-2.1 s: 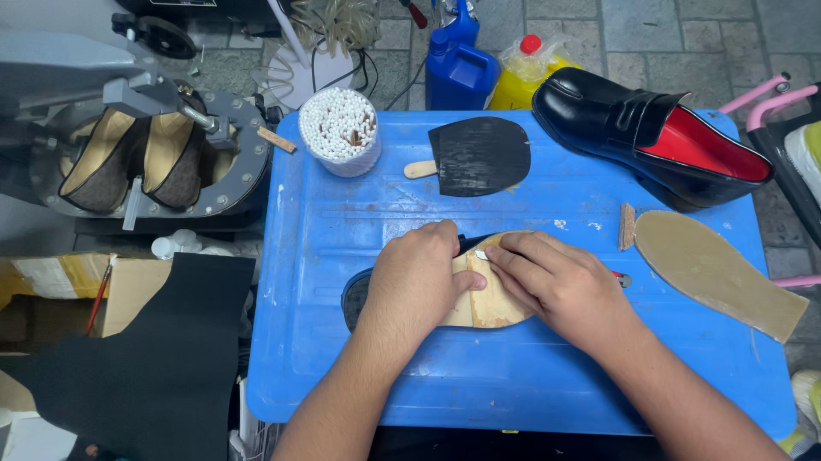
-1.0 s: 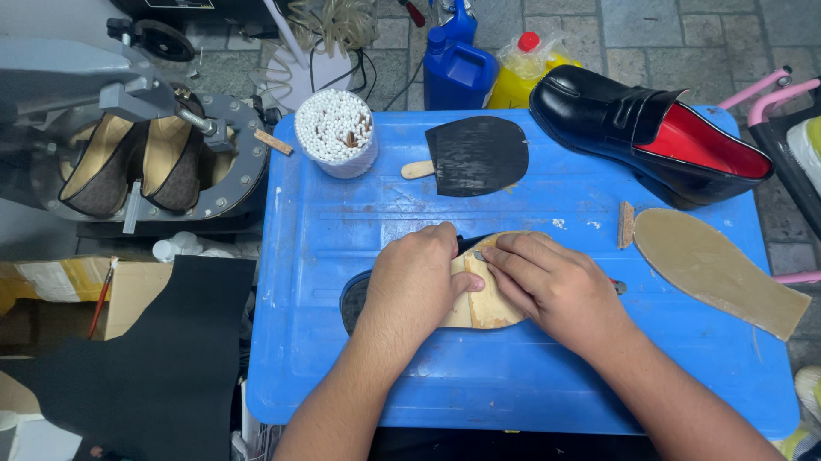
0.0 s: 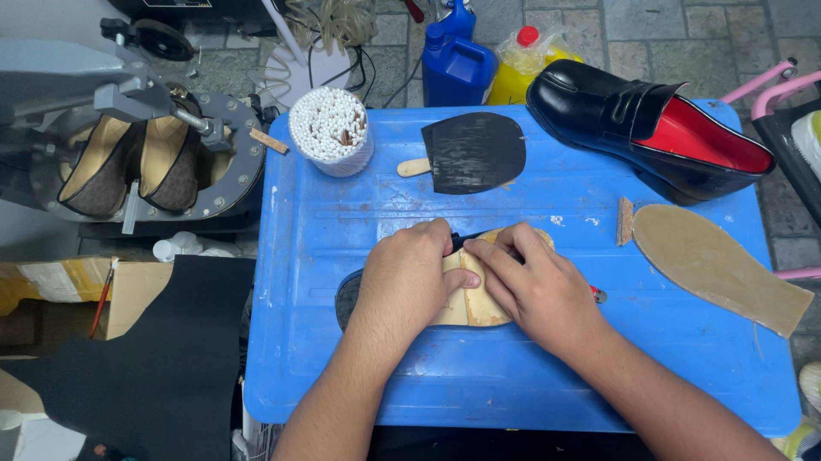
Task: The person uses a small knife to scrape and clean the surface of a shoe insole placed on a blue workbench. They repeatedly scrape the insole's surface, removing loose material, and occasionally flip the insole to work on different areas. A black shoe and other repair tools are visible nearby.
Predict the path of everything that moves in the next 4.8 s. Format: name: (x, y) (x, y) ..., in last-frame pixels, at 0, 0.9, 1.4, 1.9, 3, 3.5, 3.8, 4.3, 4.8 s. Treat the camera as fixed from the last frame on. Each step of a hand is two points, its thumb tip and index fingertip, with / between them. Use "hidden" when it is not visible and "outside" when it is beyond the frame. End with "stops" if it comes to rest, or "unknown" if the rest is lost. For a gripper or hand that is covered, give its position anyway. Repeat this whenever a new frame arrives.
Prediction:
left hand: (480, 284)/(444, 254) (480, 286)/(444, 254) (479, 285)/(443, 255) (480, 287)/(443, 254) (478, 285)/(444, 253) (479, 282)/(445, 254) (481, 283)/(446, 254) (476, 261)/(460, 234) (472, 250)/(461, 247)
right hand: (482, 271)/(472, 244) (487, 270)/(477, 244) (480, 269)/(472, 245) (486, 263)/(476, 241) (479, 267)/(471, 242) (476, 274)/(474, 241) (478, 269)/(476, 240) (487, 262)/(480, 237) (505, 257)/(506, 238)

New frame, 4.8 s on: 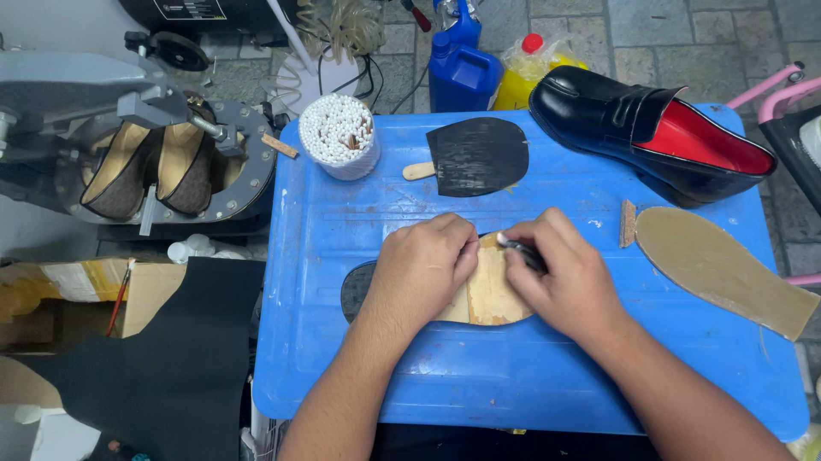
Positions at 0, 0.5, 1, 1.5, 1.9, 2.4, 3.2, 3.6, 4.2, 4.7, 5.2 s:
black shoe with tan sole and worn forefoot: (457, 284) (460, 283) (460, 285) (466, 289) (464, 292) (467, 287) (463, 287) (461, 294) (449, 310) stops
red and silver utility knife: (545, 269) (578, 246) (578, 249) (589, 250) stops
left hand: (476, 247)/(466, 244) (471, 235)/(464, 228) (484, 252)/(472, 244) (477, 258)/(471, 247) (486, 256)/(475, 250) (480, 244)/(471, 239) (484, 251)/(485, 246) (466, 257)/(459, 244) (454, 275)/(465, 261) (455, 265)/(465, 246) (455, 255)/(460, 248)
right hand: (509, 254)/(510, 236) (548, 226)/(547, 209) (548, 223)/(546, 209) (497, 246)/(489, 229) (484, 265)/(485, 242) (480, 251)/(480, 239) (520, 218)/(520, 224) (506, 252)/(505, 234) (489, 235)/(482, 218) stops

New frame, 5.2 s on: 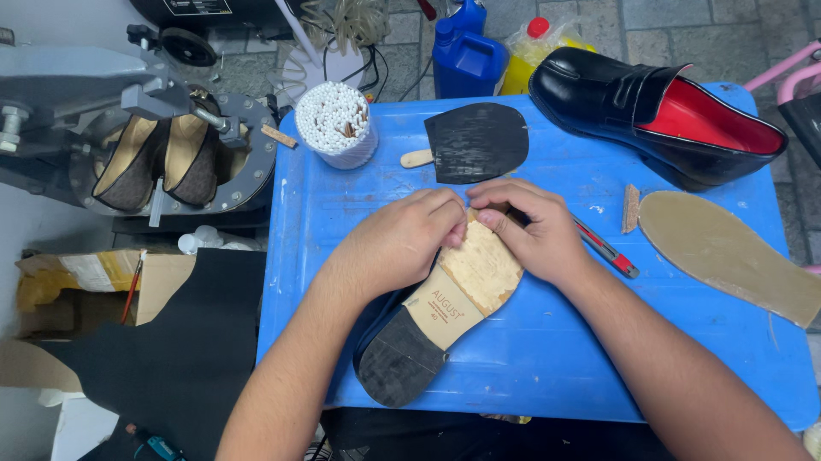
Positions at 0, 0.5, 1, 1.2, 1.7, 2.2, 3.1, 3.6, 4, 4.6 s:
left hand: (447, 242)/(450, 235) (455, 239)/(446, 230) (457, 224)/(452, 221) (458, 221)/(450, 218) (462, 226)/(458, 220) (441, 248)/(458, 229) (469, 262)/(499, 215) (486, 230)/(480, 227) (499, 236)/(495, 227) (489, 238)/(495, 230)
right hand: (482, 217)/(477, 203) (489, 236)/(474, 209) (472, 232)/(474, 221) (473, 249)/(473, 228) (456, 246)/(462, 235) (487, 224)/(476, 227) (515, 228)/(503, 217) (514, 221)/(505, 215) (512, 226)/(508, 222) (507, 225)/(504, 219)

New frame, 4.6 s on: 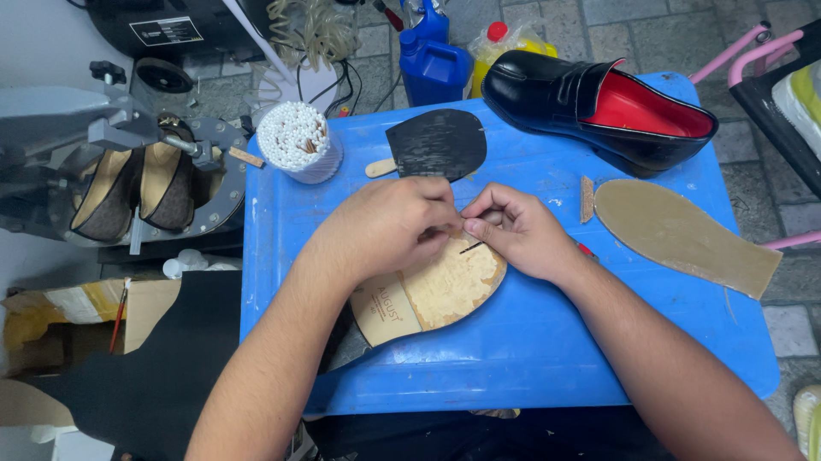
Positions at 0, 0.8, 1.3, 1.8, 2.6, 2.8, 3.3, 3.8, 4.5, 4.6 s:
black shoe with tan sole and worn forefoot: (402, 298) (402, 300) (398, 299) (399, 304) (388, 256) (383, 253) (384, 252) (384, 250) (391, 250) (392, 251)
red and silver utility knife: (584, 250) (584, 250) (584, 250) (584, 250) (539, 220) (537, 220) (516, 247) (500, 258) stops
left hand: (443, 240)/(449, 232) (462, 232)/(459, 216) (436, 221)/(437, 207) (454, 235)/(449, 216) (403, 302)/(421, 190) (417, 312)/(419, 187) (421, 306)/(414, 187) (426, 290)/(405, 183) (429, 294)/(417, 186) (429, 294)/(418, 187)
right hand: (469, 226)/(466, 221) (470, 230)/(469, 226) (467, 227)/(466, 223) (467, 227)/(464, 221) (523, 243)/(531, 212) (516, 233)/(525, 193) (481, 255)/(470, 228) (462, 282)/(449, 256) (458, 280)/(443, 263) (459, 279)/(443, 263)

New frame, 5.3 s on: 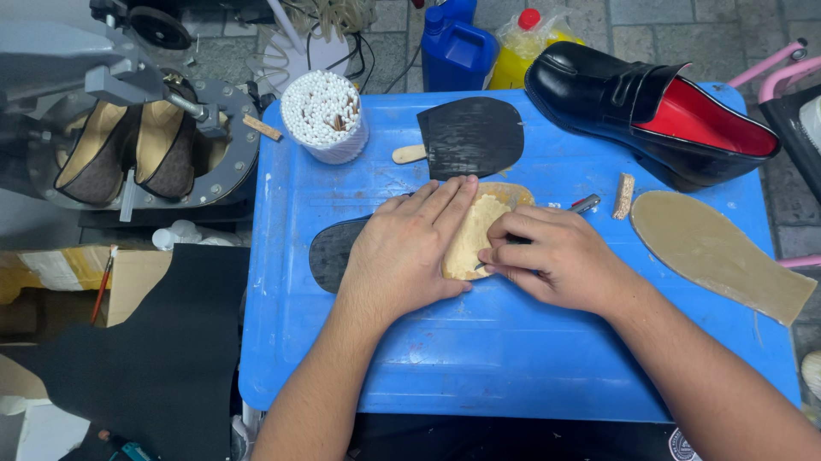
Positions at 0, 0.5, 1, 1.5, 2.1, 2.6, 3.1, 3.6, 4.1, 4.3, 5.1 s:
black shoe with tan sole and worn forefoot: (428, 241) (428, 241) (428, 239) (428, 240) (429, 240) (429, 241) (429, 240) (430, 233) (432, 232) (432, 233) (455, 256)
red and silver utility knife: (539, 233) (538, 233) (537, 234) (541, 235) (540, 231) (539, 231) (538, 236) (552, 248) (551, 252) (549, 251) (572, 239)
left hand: (461, 288)/(468, 175) (462, 289)/(467, 174) (462, 284)/(467, 174) (463, 291)/(468, 173) (465, 286)/(468, 175) (466, 284)/(469, 176) (462, 290)/(469, 175) (463, 288)/(469, 166) (462, 286)/(471, 166) (464, 285)/(470, 166) (410, 242)/(370, 177)
right hand: (490, 269)/(501, 261) (488, 271)/(503, 263) (481, 276)/(490, 265) (494, 273)/(507, 259) (483, 277)/(498, 263) (484, 276)/(497, 266) (491, 277)/(503, 263) (510, 276)/(495, 254) (504, 276)/(491, 254) (506, 273)/(495, 251) (523, 259)/(515, 230)

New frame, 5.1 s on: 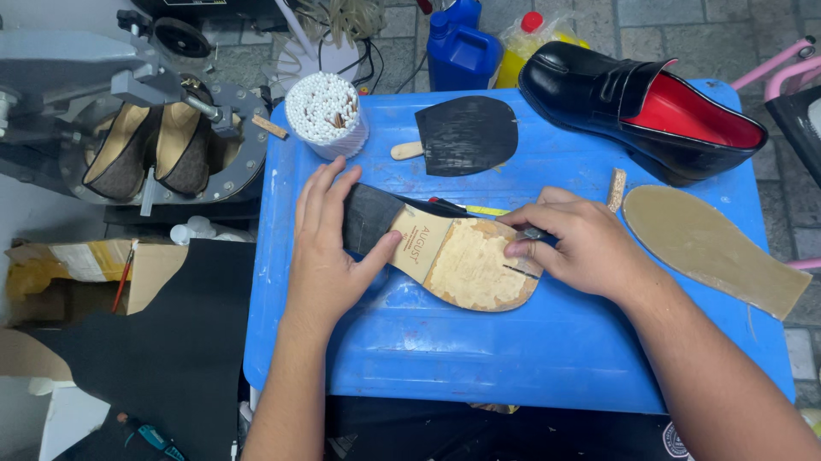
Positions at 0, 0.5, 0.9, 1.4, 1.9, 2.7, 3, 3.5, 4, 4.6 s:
black shoe with tan sole and worn forefoot: (441, 248) (446, 246) (443, 242) (437, 229) stops
red and silver utility knife: (558, 233) (562, 222) (568, 220) (529, 249) (530, 241) stops
left hand: (397, 235)/(357, 172) (393, 287)/(394, 200) (390, 283)/(402, 198) (405, 265)/(391, 154) (403, 263)/(392, 171) (402, 264)/(393, 171) stops
right hand: (509, 253)/(503, 224) (523, 225)/(512, 200) (528, 246)/(532, 214) (487, 286)/(477, 270) (481, 285)/(475, 269) (487, 284)/(449, 267) (478, 275)/(454, 263) (493, 284)/(460, 266) (488, 279)/(459, 263) (480, 279)/(460, 259)

